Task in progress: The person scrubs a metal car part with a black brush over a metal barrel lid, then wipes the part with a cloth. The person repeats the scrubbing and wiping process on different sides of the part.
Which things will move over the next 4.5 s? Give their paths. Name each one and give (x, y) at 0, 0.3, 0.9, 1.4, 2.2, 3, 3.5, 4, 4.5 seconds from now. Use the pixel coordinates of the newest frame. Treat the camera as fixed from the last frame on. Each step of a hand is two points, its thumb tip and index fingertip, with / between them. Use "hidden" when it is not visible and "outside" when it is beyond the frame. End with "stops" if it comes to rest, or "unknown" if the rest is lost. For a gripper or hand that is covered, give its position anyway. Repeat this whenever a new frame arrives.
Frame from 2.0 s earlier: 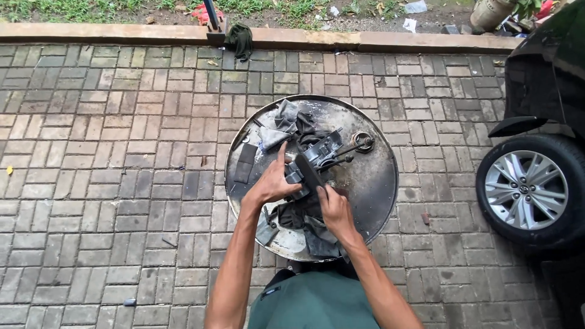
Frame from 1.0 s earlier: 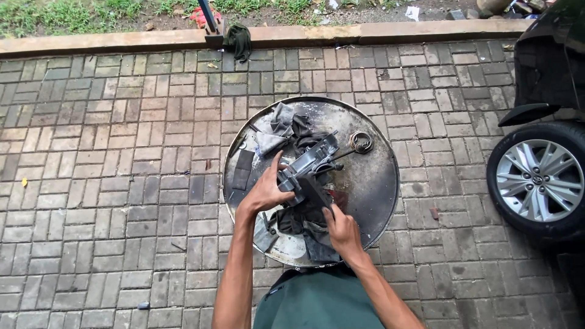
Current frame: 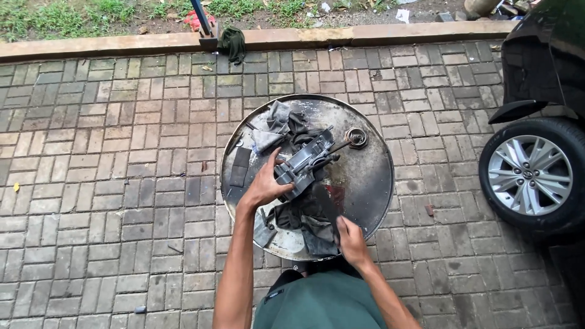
long flat black brush: (328, 207) (299, 168) (323, 195) (300, 174) (302, 181) (305, 188) (314, 200) (312, 195) (308, 188)
left hand: (293, 191)/(278, 150) (298, 188)/(276, 147) (296, 184)/(275, 148) (292, 176)/(272, 149) stops
right hand: (339, 216)/(334, 238) (311, 175)/(311, 196) (325, 211)/(334, 197) (310, 188)/(304, 167) (310, 198)/(303, 174) (313, 206)/(306, 180) (319, 218)/(313, 191) (319, 217)/(311, 190) (316, 210)/(309, 182)

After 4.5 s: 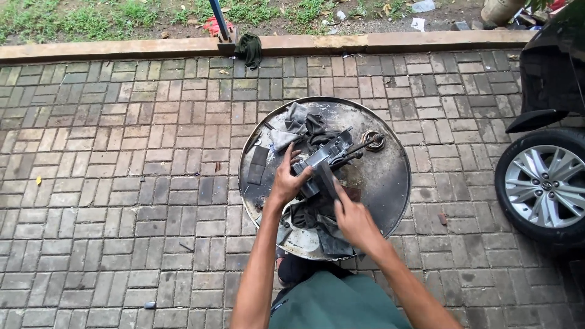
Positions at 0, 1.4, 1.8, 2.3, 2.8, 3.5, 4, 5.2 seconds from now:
long flat black brush: (329, 185) (320, 170) (332, 189) (333, 194) (328, 189) (325, 178) (329, 186) (334, 196)
right hand: (337, 206)/(329, 179) (327, 190)/(321, 165) (335, 210)/(329, 182) (338, 216)/(333, 189) (334, 211)/(329, 184) (328, 201)/(325, 173) (331, 205)/(328, 177) (338, 214)/(340, 185)

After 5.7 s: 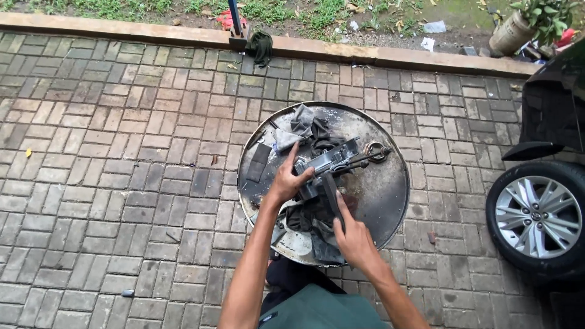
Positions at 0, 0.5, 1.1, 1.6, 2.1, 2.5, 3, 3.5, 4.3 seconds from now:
long flat black brush: (332, 197) (329, 189) (331, 197) (327, 180) (322, 170) (328, 184) (328, 193) (331, 198) (322, 167)
right hand: (336, 218)/(334, 189) (332, 211)/(330, 183) (334, 218)/(333, 188) (327, 204)/(326, 176) (324, 190)/(323, 164) (324, 211)/(325, 177) (326, 222)/(329, 184) (327, 229)/(332, 187) (320, 200)/(321, 165)

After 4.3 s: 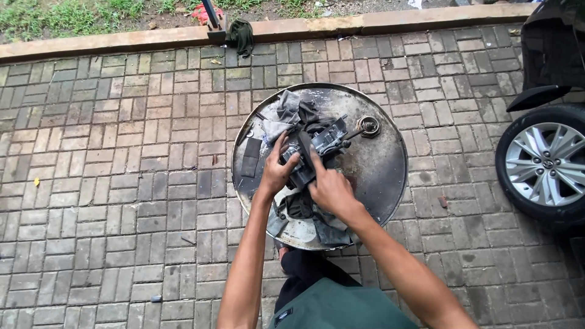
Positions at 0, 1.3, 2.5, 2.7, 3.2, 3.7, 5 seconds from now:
long flat black brush: (308, 155) (307, 154) (311, 166) (319, 179) (322, 184) (324, 191) (309, 163)
right hand: (311, 189)/(308, 153) (312, 184)/(309, 150) (316, 203)/(313, 163) (323, 213)/(319, 171) (329, 219)/(322, 177) (329, 228)/(323, 184) (313, 196)/(312, 157)

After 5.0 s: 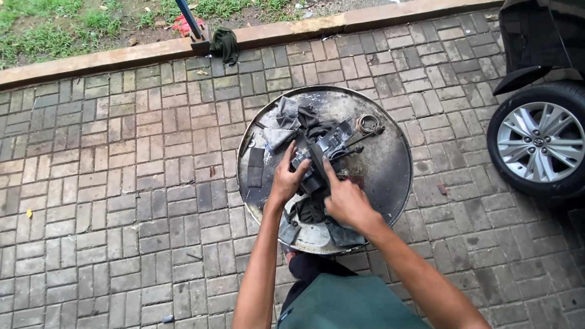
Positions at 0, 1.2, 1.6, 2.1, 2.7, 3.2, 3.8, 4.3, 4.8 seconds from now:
long flat black brush: (320, 166) (314, 155) (334, 181) (336, 190) (330, 188) (338, 197) (351, 223) (333, 181) (334, 179)
left hand: (309, 160)/(294, 139) (309, 160)/(293, 138) (309, 160)/(292, 137) (310, 161)/(293, 138) (308, 161)/(292, 139) (307, 161)/(289, 138) (305, 160)/(290, 139) (300, 155)/(299, 150) (299, 154)/(298, 149)
right hand: (329, 199)/(322, 160) (324, 187)/(317, 150) (345, 218)/(335, 174) (352, 226)/(338, 183) (345, 224)/(332, 181) (352, 231)/(340, 184) (358, 237)/(356, 220) (342, 195)/(335, 171) (338, 194)/(330, 170)

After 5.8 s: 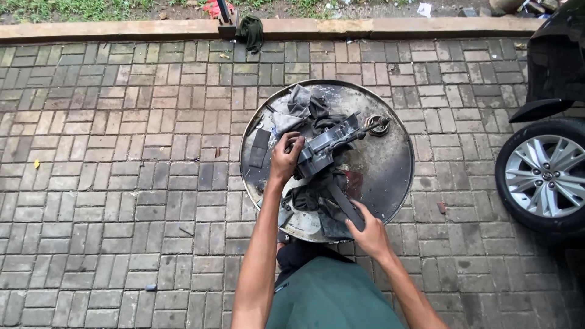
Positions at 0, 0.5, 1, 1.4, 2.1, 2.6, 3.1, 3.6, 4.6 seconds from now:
long flat black brush: (346, 205) (351, 185) (351, 191) stops
grey metal car part with rods: (326, 146) (327, 147) (327, 143) (326, 141) (328, 131) (327, 131) (326, 132) (329, 135) (329, 138)
dirty grey-green cloth: (335, 213) (335, 213) (335, 211) (342, 189) (315, 157) (314, 161) (315, 162) (313, 169) (342, 158)
right hand: (346, 222)/(348, 200) (357, 197)/(358, 180) (339, 215)/(339, 209) (353, 183)/(350, 181) (315, 189)/(315, 164) (314, 186)/(320, 154) (313, 186)/(322, 149) (301, 204)/(312, 163) (334, 169)/(336, 169)

